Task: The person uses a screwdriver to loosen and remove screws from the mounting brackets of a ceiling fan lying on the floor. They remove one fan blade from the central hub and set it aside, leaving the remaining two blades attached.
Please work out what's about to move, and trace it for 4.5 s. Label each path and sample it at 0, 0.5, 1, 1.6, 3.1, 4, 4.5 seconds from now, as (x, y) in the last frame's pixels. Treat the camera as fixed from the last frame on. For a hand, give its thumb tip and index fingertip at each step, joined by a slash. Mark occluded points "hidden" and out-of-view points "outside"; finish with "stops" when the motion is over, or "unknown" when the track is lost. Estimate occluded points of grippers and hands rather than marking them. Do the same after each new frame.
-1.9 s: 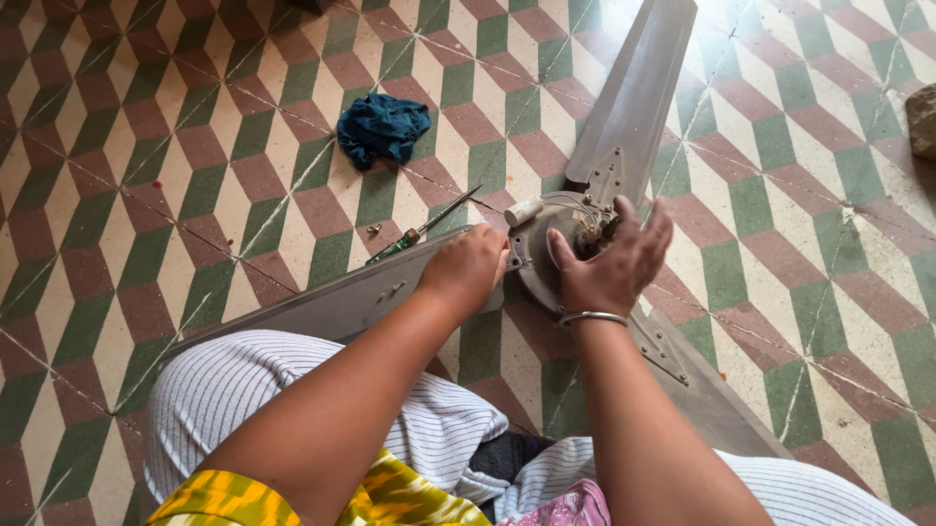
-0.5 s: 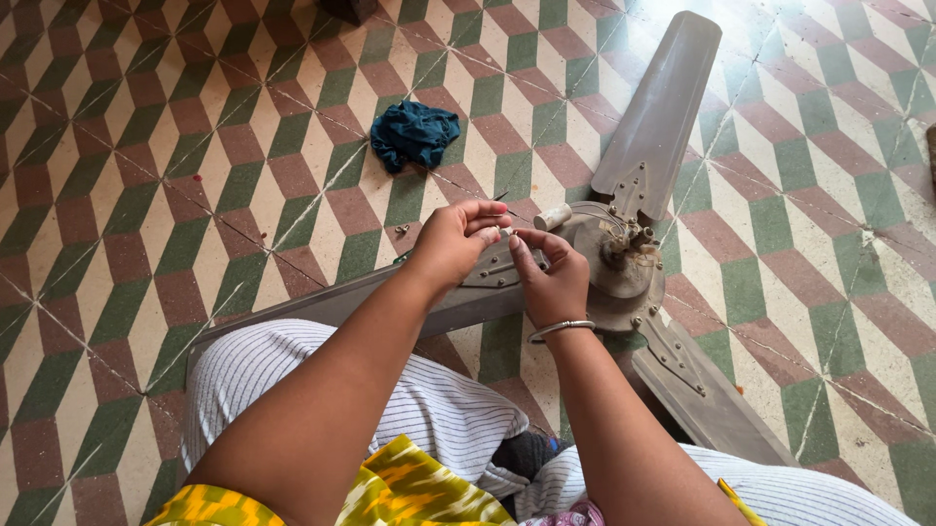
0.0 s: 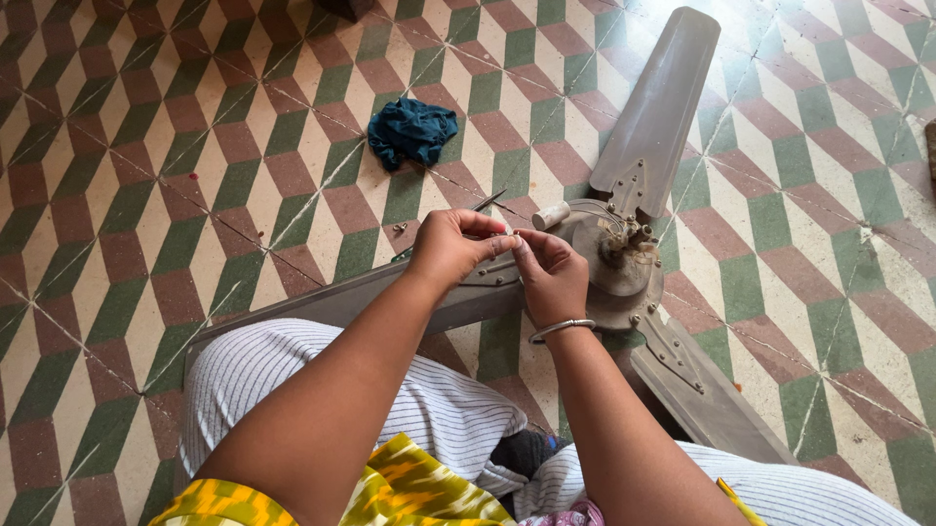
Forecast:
left hand: (509, 241)/(504, 231) (503, 236)/(508, 225) (506, 239)/(503, 227) (506, 233)/(502, 225) (398, 219)/(379, 192) (363, 234)/(353, 212) (408, 227)/(364, 192)
right hand: (515, 243)/(515, 234) (513, 244)/(511, 234) (511, 245)/(511, 233) (508, 246)/(512, 239) (472, 249)/(487, 250) (481, 302)/(471, 311) (482, 292)/(474, 298)

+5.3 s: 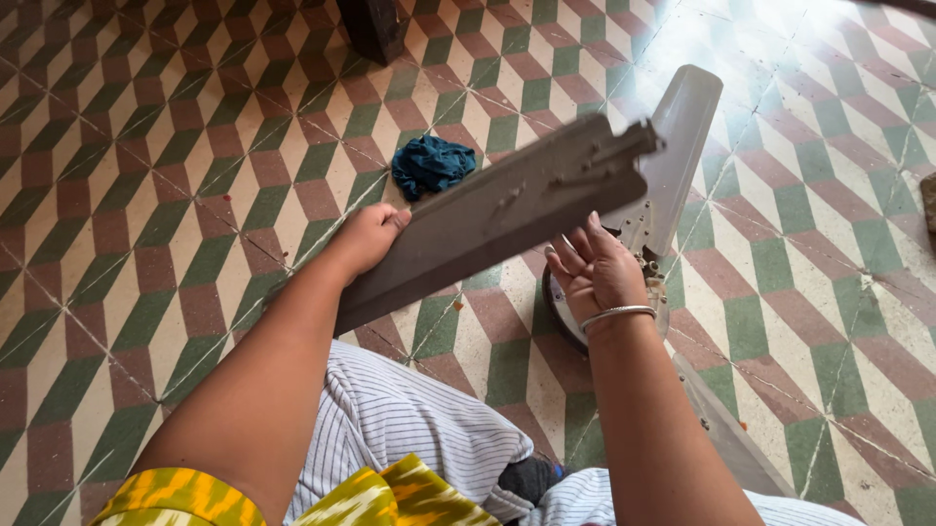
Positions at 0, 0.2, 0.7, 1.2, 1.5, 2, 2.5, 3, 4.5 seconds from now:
single grey fan blade: (446, 237) (468, 181) (506, 189) (503, 218) (505, 209) (506, 196) (514, 189) (525, 185) (525, 185)
ceiling fan hub with two blades: (632, 278) (632, 278) (632, 278) (632, 278) (632, 278) (632, 278) (632, 278) (632, 278) (603, 218)
green-handled screwdriver: (466, 250) (466, 250) hidden hidden hidden hidden (444, 261) (393, 226) (553, 204)
left hand: (408, 213)/(404, 228) (415, 182)/(411, 204) (471, 178)/(467, 197) (481, 201)/(471, 220) (448, 223)/(450, 219) (430, 275)/(427, 261) (418, 297)/(417, 305) (377, 252)/(361, 269) (573, 243)/(554, 251)
right hand: (595, 216)/(579, 219) (562, 217)/(543, 218) (465, 308)/(480, 294) (479, 306)/(486, 289) (483, 298)/(488, 287) (483, 279)/(487, 272) (484, 275)/(501, 266) (499, 270)/(524, 254) (707, 322)/(722, 330)

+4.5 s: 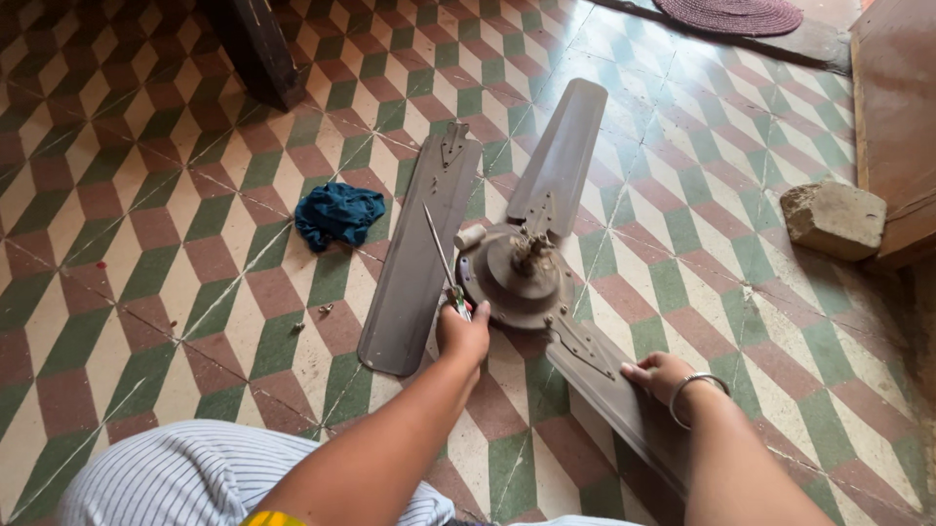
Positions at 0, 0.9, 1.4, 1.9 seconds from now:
green-handled screwdriver: (449, 278) (608, 341) (584, 317) (532, 317)
left hand: (487, 304)/(470, 312) (657, 398)/(624, 391) (637, 376)/(612, 352) (555, 375)/(535, 336)
right hand: (622, 370)/(637, 375) (632, 347)/(663, 307) (790, 492)/(820, 462) outside/(676, 521)

